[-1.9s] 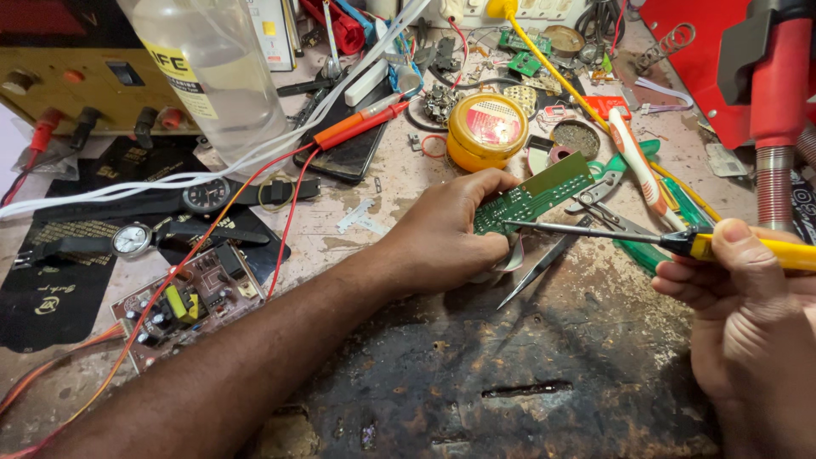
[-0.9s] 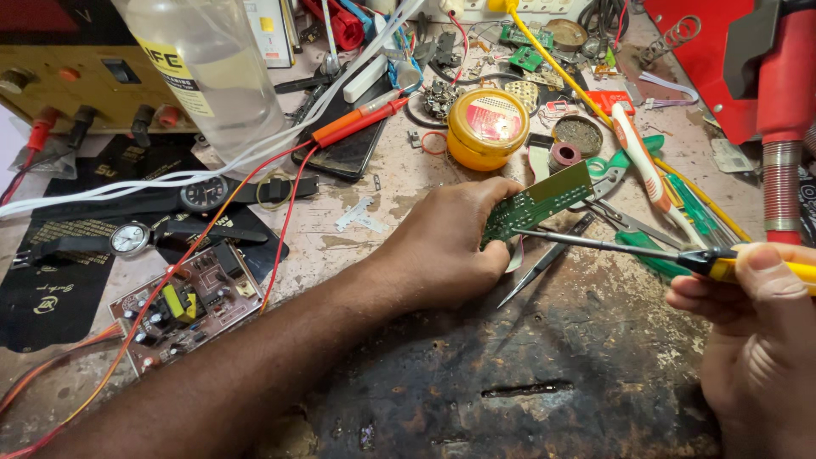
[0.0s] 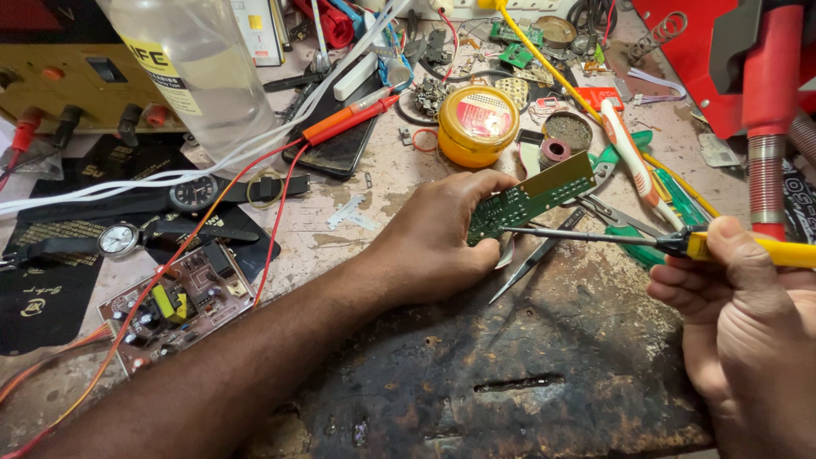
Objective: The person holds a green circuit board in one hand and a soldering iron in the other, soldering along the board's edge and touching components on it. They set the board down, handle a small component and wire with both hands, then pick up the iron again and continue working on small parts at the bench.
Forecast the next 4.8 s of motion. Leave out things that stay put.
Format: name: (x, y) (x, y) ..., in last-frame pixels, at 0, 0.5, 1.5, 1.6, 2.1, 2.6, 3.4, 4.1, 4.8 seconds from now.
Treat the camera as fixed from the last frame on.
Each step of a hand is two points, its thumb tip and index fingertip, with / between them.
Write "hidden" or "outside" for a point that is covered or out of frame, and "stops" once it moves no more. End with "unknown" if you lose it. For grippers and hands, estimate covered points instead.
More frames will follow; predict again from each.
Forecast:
long green circuit board: (530, 199) (523, 199) (525, 174) (517, 177) (500, 134) (417, 103) (392, 149) stops
yellow soldering iron: (699, 246) (694, 249) (685, 315) (662, 311) (760, 297) outside outside (715, 36) (715, 36)
metal tweezers: (535, 258) (535, 258) (535, 258) (535, 258) (535, 258) (535, 258) (535, 258) (512, 270) (596, 187)
left hand: (493, 243)/(511, 190) (486, 241)/(504, 190) (502, 225)/(512, 163) (492, 229)/(504, 171) (467, 157)/(487, 130) (426, 133)/(410, 80) (442, 219)/(472, 208) (460, 235)/(464, 233) (489, 192)/(503, 200)
right hand: (730, 230)/(700, 244) (731, 236)/(715, 247) (689, 329)/(717, 316) (670, 323)/(704, 310) (777, 340)/(776, 307) outside (710, 5)/outside (532, 282)/(519, 250) (526, 210)/(527, 180)

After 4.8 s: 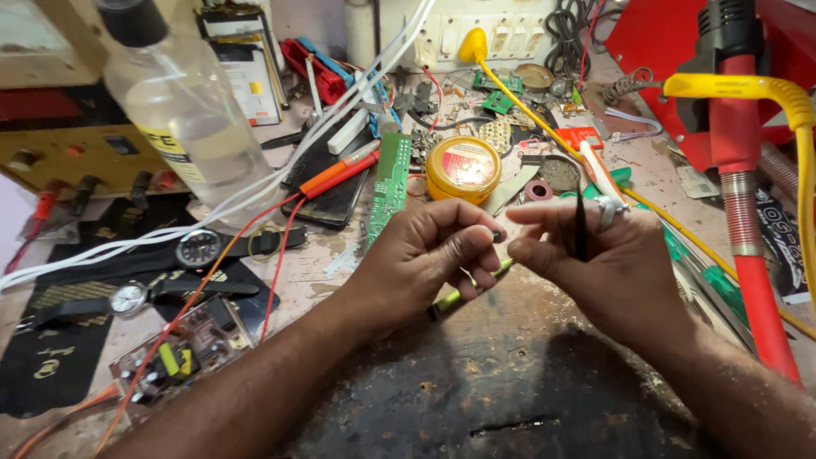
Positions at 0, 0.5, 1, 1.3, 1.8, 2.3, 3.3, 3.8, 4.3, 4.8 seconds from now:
metal tweezers: (580, 227) (566, 238) (546, 356) (544, 301) (540, 205) (534, 242) (530, 266) (533, 268) (534, 275) (531, 274)
small lime-green screwdriver: (469, 287) (469, 287) (538, 360) (542, 229) (554, 220) stops
tiny black component: (497, 235) (500, 244) (492, 229) (489, 226) (504, 233) (502, 238) (499, 262) (502, 268) (508, 276) (510, 277)
left hand: (481, 232)/(496, 238) (487, 245)/(500, 245) (481, 233)/(488, 231) (476, 226)/(485, 224) (489, 236)/(503, 232) (485, 242)/(503, 238) (503, 277)/(500, 260) (507, 282)/(499, 269) (509, 289)/(502, 275) (513, 289)/(504, 277)
right hand: (518, 247)/(518, 218) (510, 257)/(512, 238) (578, 362)/(528, 341) (558, 247)/(547, 224) (543, 231)/(529, 184) (538, 268)/(533, 241) (531, 283)/(527, 259) (534, 282)/(531, 259) stops

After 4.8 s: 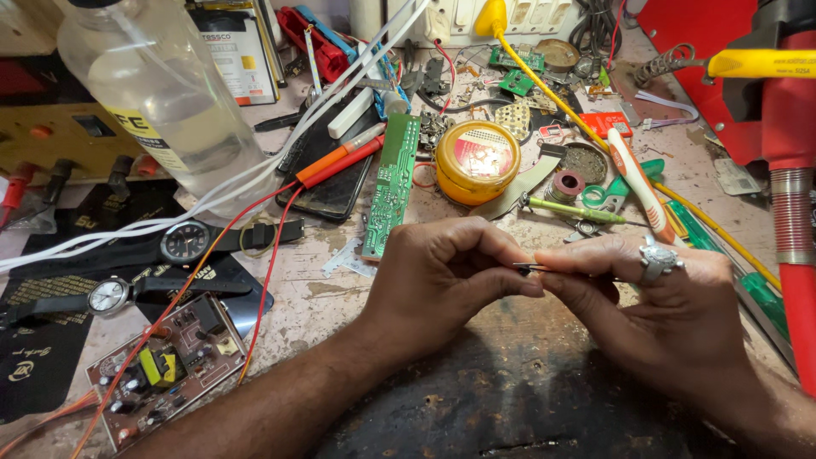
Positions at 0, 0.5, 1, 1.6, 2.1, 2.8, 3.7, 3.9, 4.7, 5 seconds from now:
metal tweezers: (548, 269) (552, 262) (554, 264) (556, 265) (566, 262) (563, 270) (555, 270) (557, 265) (603, 277) (609, 267)
left hand: (527, 283)/(518, 270) (526, 278)/(519, 260) (531, 279)/(531, 264) (529, 279)/(527, 263) (523, 271)/(521, 252) (530, 281)/(527, 263) (534, 280)/(524, 269) (528, 274)/(526, 256) (537, 292)/(514, 273) (542, 280)/(538, 253)

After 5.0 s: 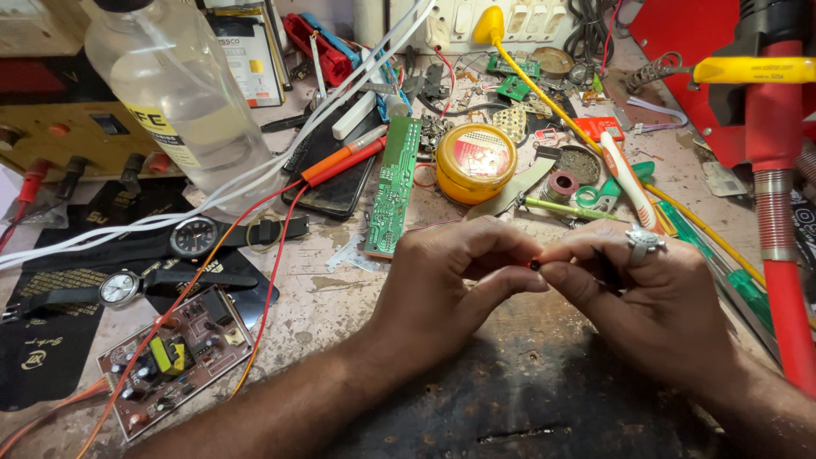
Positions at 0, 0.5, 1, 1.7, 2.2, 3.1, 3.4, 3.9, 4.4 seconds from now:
metal tweezers: (603, 268) (600, 243) (566, 247) (545, 265) (545, 269) (555, 267) (551, 263) (555, 268) (558, 272)
tiny black component: (534, 264) (525, 252) (519, 246) (524, 267) (526, 271) (533, 268) (529, 262) (534, 265) (534, 267)
left hand: (539, 279)/(534, 253) (523, 265)/(522, 246) (523, 258)/(517, 212) (536, 280)/(530, 200) (536, 282)/(535, 200) (544, 287)/(540, 209) (535, 280)/(536, 222) (534, 282)/(534, 234) (533, 281)/(535, 246)
right hand: (556, 275)/(553, 257) (581, 263)/(578, 219) (569, 259)/(553, 223) (548, 281)/(546, 247) (546, 277)/(547, 251) (557, 281)/(558, 253) (557, 279)/(555, 248) (558, 281)/(558, 254) (560, 280)/(564, 258)

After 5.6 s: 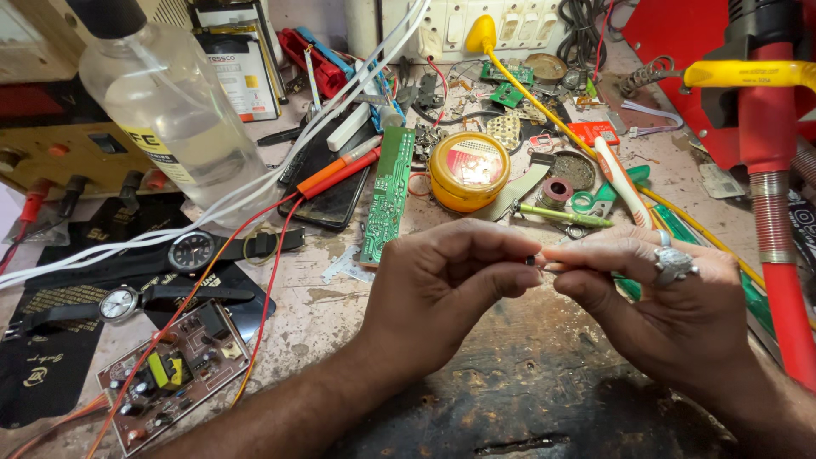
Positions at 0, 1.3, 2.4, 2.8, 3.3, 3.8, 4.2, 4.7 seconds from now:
metal tweezers: (558, 268) (556, 277) (544, 238) (555, 239) (563, 271) (550, 269) stops
tiny black component: (530, 260) (543, 278) (524, 260) (522, 250) (544, 275) (524, 267) stops
left hand: (524, 275)/(531, 253) (538, 293)/(540, 277) (515, 267)/(513, 247) (509, 255)/(511, 242) (533, 288)/(535, 272) (520, 280)/(524, 265) stops
right hand: (563, 276)/(562, 253) (560, 283)/(565, 262) (554, 258)/(539, 219) (562, 259)/(555, 225) (555, 278)/(562, 258) (544, 281)/(550, 251) (554, 286)/(563, 258) (552, 276)/(566, 257)

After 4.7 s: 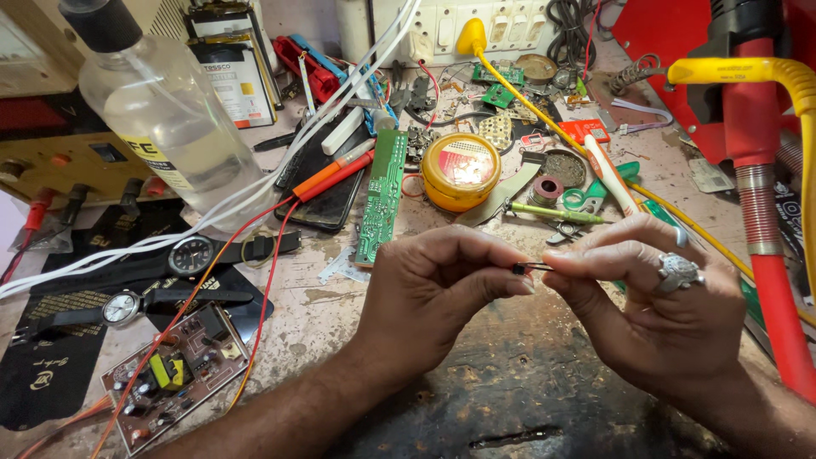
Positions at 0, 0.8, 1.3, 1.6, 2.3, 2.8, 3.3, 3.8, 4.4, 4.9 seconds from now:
yellow soldering iron: (683, 71) (683, 71) (670, 54) (794, 58) (702, 130) (685, 114) (681, 114) (685, 130) (677, 119) (682, 125)
metal tweezers: (543, 266) (506, 277) (558, 296) stops
tiny black component: (519, 269) hidden hidden hidden (433, 269) (426, 274) (417, 273) (433, 274) (434, 275) (430, 265)
left hand: (518, 280)/(518, 268) (476, 236)/(473, 227) (461, 265)/(463, 259) (461, 271)/(462, 270) (420, 281)/(424, 263) (418, 287)/(417, 272) (412, 284)/(403, 287) (426, 281)/(424, 273) (424, 284)/(423, 276) (422, 278)/(423, 268)
right hand: (547, 275)/(560, 256) (518, 279)/(516, 240) (640, 60)/(675, 36) (776, 47)/(761, 62) (660, 123)/(673, 134) (648, 109)/(660, 117) (639, 109)/(660, 115) (656, 121)/(675, 139) (637, 114)/(659, 121) (641, 114)/(657, 125)

